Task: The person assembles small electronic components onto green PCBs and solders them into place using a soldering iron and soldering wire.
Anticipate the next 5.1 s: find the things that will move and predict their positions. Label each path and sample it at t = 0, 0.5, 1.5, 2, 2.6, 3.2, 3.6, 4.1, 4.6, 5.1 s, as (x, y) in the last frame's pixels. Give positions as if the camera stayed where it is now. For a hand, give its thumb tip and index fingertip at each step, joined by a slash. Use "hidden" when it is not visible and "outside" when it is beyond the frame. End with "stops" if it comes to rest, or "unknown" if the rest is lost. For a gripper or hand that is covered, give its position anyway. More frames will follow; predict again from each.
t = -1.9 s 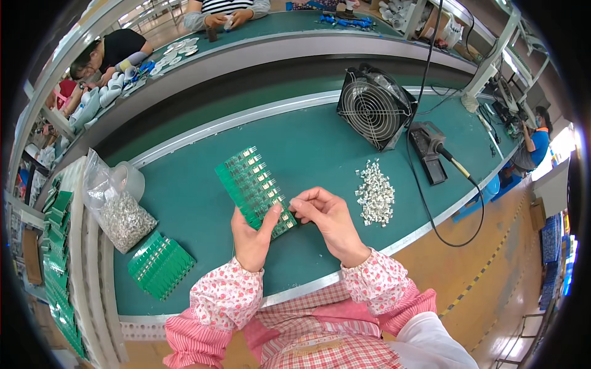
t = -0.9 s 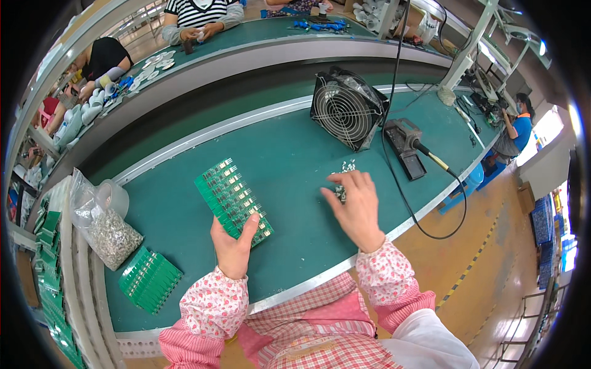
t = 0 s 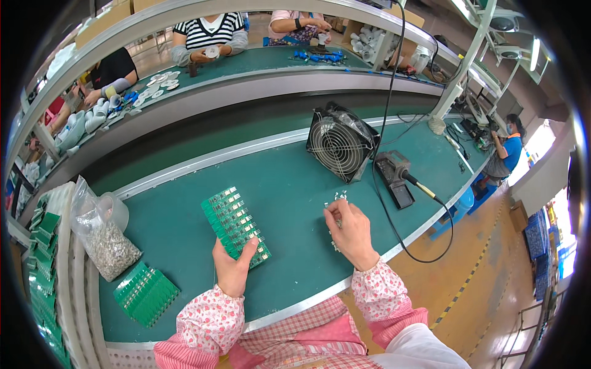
small silver connector: (326, 208) (289, 227) (283, 230) (284, 231) (274, 245) (274, 249) (274, 246) hidden hidden hidden
left hand: (254, 239)/(245, 227) (253, 238)/(243, 228) (254, 236)/(245, 226) (254, 240)/(241, 225) (265, 247)/(253, 231) (267, 248)/(253, 231) (266, 249)/(251, 227) (261, 243)/(246, 224) stops
right hand: (329, 214)/(333, 212) (293, 234)/(293, 226) (288, 232)/(287, 226) (291, 233)/(286, 229) (278, 250)/(278, 240) (278, 247)/(277, 249) (281, 245)/(284, 241) (327, 203)/(332, 199) (293, 230)/(290, 223) (293, 234)/(287, 227)

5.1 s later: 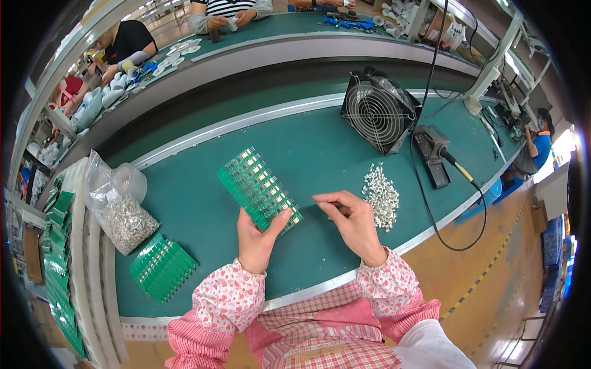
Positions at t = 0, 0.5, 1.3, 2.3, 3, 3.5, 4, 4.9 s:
green PCB panel: (260, 191) (257, 192) (261, 191) (264, 194) (276, 199) (316, 241) (314, 250) (319, 264)
thin solder wire: hidden hidden hidden hidden hidden (261, 222) (260, 241) (256, 278)
small silver connector: (314, 198) (314, 202) (300, 219) (302, 224) (319, 223) hidden hidden hidden
left hand: (287, 212)/(271, 194) (285, 211)/(269, 193) (288, 214)/(276, 199) (294, 219)/(282, 203) (298, 234)/(288, 206) (273, 243)/(268, 228) (269, 256)/(269, 247) (280, 281)/(282, 271)
right hand: (323, 206)/(317, 198) (319, 206)/(317, 201) (307, 216)/(305, 217) (307, 220)/(310, 220) (316, 231)/(314, 225) (359, 244)/(356, 237) (356, 245)/(354, 239) (369, 260)/(357, 249)

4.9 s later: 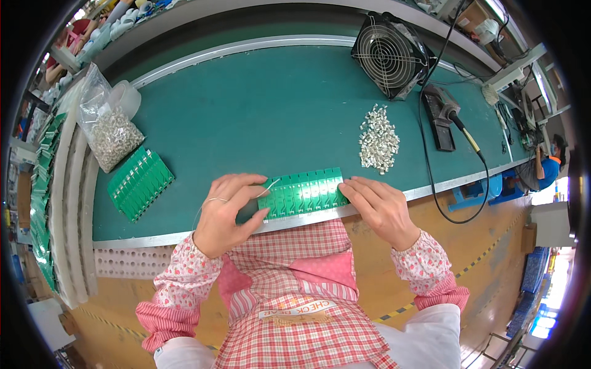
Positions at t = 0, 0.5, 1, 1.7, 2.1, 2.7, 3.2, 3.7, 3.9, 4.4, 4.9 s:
soldering iron: (463, 129) (463, 129) (475, 154) (404, 223) (400, 219) (401, 225) (400, 227) (397, 229) (392, 227) (391, 232) (398, 231)
thin solder wire: (231, 199) (243, 198) (285, 215) (291, 211) (292, 211) (291, 212) (295, 213) (286, 212) (288, 211) (290, 213) (280, 216)
left hand: (257, 209)/(261, 195) (270, 199)/(264, 197) (325, 219)/(318, 223) (326, 222)/(319, 224) (326, 222)/(320, 223) (330, 223)/(323, 222) (331, 222)/(324, 223) (326, 223)/(319, 223) (325, 221)/(318, 222) (328, 223)/(322, 223) (316, 225)/(309, 227)
right hand: (358, 203)/(346, 186) (464, 142)/(459, 137) (469, 143)/(467, 136) (400, 220)/(402, 217) (399, 217)/(400, 213) (397, 222)/(401, 219) (397, 224)/(401, 220) (393, 227)/(398, 221) (388, 226)/(393, 220) (388, 229)/(392, 225) (396, 229)/(399, 225)

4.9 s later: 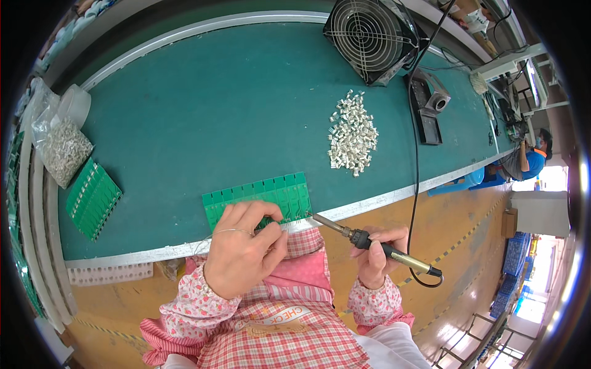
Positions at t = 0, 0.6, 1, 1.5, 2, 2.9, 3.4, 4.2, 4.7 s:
soldering iron: (375, 244) (359, 244) (359, 245) (359, 251) (354, 247) (351, 252) (309, 244) (344, 250) (342, 255)
thin solder wire: (237, 230) (238, 228) (238, 229) (239, 231) (228, 233) (233, 231) (237, 269) (216, 245) (217, 245)
left hand: (279, 237)/(271, 241) (280, 235)/(272, 238) (281, 235)/(271, 239) (281, 234)/(272, 239) (266, 239)/(262, 238) (270, 235)/(264, 235) (274, 269)/(265, 271) (253, 245)/(248, 246) (255, 242)/(247, 249)
right hand: (373, 242)/(376, 235) (352, 242)/(360, 234) (352, 243)/(360, 235) (348, 248)/(359, 240) (345, 246)/(355, 237) (340, 250)/(350, 241) (299, 265)/(288, 257) (345, 251)/(343, 242) (339, 255)/(340, 247)

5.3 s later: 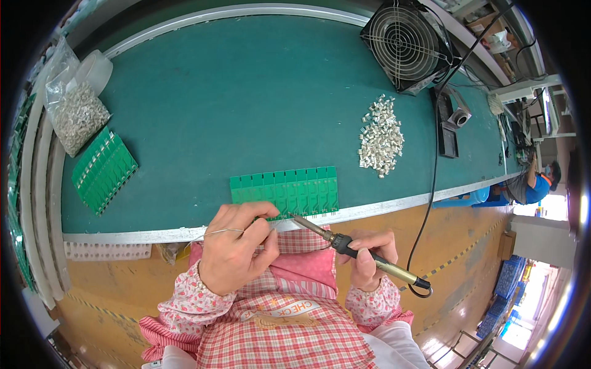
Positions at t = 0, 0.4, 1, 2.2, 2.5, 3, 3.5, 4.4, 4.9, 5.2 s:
soldering iron: (357, 251) (354, 251) (358, 255) (344, 253) (351, 252) (338, 250) (338, 253) (327, 253) stops
thin solder wire: (230, 231) (230, 230) (228, 230) (215, 234) (215, 234) (224, 234) (223, 235) (211, 231) stops
left hand: (267, 235)/(263, 234) (270, 234)/(264, 236) (265, 234)/(258, 237) (253, 234)/(245, 237) (251, 234)/(245, 238) (257, 232)/(250, 233) (259, 233)/(253, 233) (245, 235)/(237, 236) (248, 231)/(242, 230) (249, 230)/(241, 229)
right hand: (357, 250)/(357, 242) (352, 249)/(352, 242) (355, 256)/(356, 247) (343, 253)/(343, 245) (355, 252)/(351, 243) (340, 249)/(337, 241) (339, 251)/(338, 243) (327, 254)/(325, 244) stops

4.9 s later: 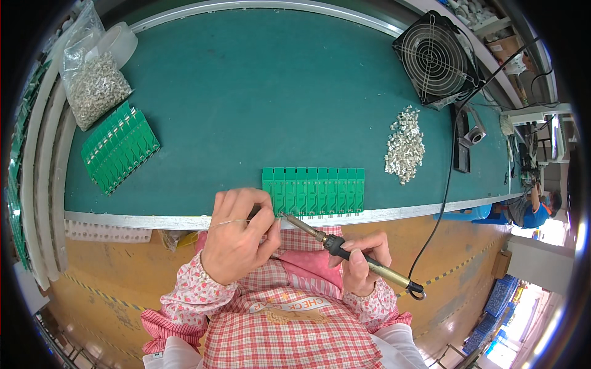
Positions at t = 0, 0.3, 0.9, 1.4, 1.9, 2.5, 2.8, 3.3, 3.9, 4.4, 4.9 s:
green PCB panel: (313, 191) (313, 191) (313, 191) (313, 191) (313, 191) (313, 191) (313, 191) (314, 165) (311, 165) (311, 164) (308, 169)
soldering iron: (349, 253) (350, 254) (347, 252) (342, 252) (341, 256) (312, 248) (387, 217) (389, 179) (385, 178) (385, 180) (420, 220)
thin solder wire: (235, 220) (236, 221) (222, 219) (227, 219) (223, 219) (244, 267) (201, 207) (211, 144) (205, 152) (207, 147) (202, 160)
left hand: (271, 224)/(266, 223) (272, 224)/(266, 221) (258, 228)/(253, 226) (261, 227)/(255, 223) (259, 226)/(253, 222) (278, 268)/(272, 266) (236, 211)/(240, 207) (256, 168)/(264, 157) (241, 169)/(260, 157) (256, 174)/(264, 158) (261, 184)/(260, 162)
right hand: (351, 252)/(350, 243) (349, 253)/(348, 244) (348, 253)/(346, 242) (342, 252)/(342, 243) (340, 255)/(341, 247) (294, 269)/(293, 256) (358, 220)/(370, 206) (359, 181)/(384, 160) (357, 178)/(381, 163) (357, 179)/(381, 163) (418, 219)/(414, 204)

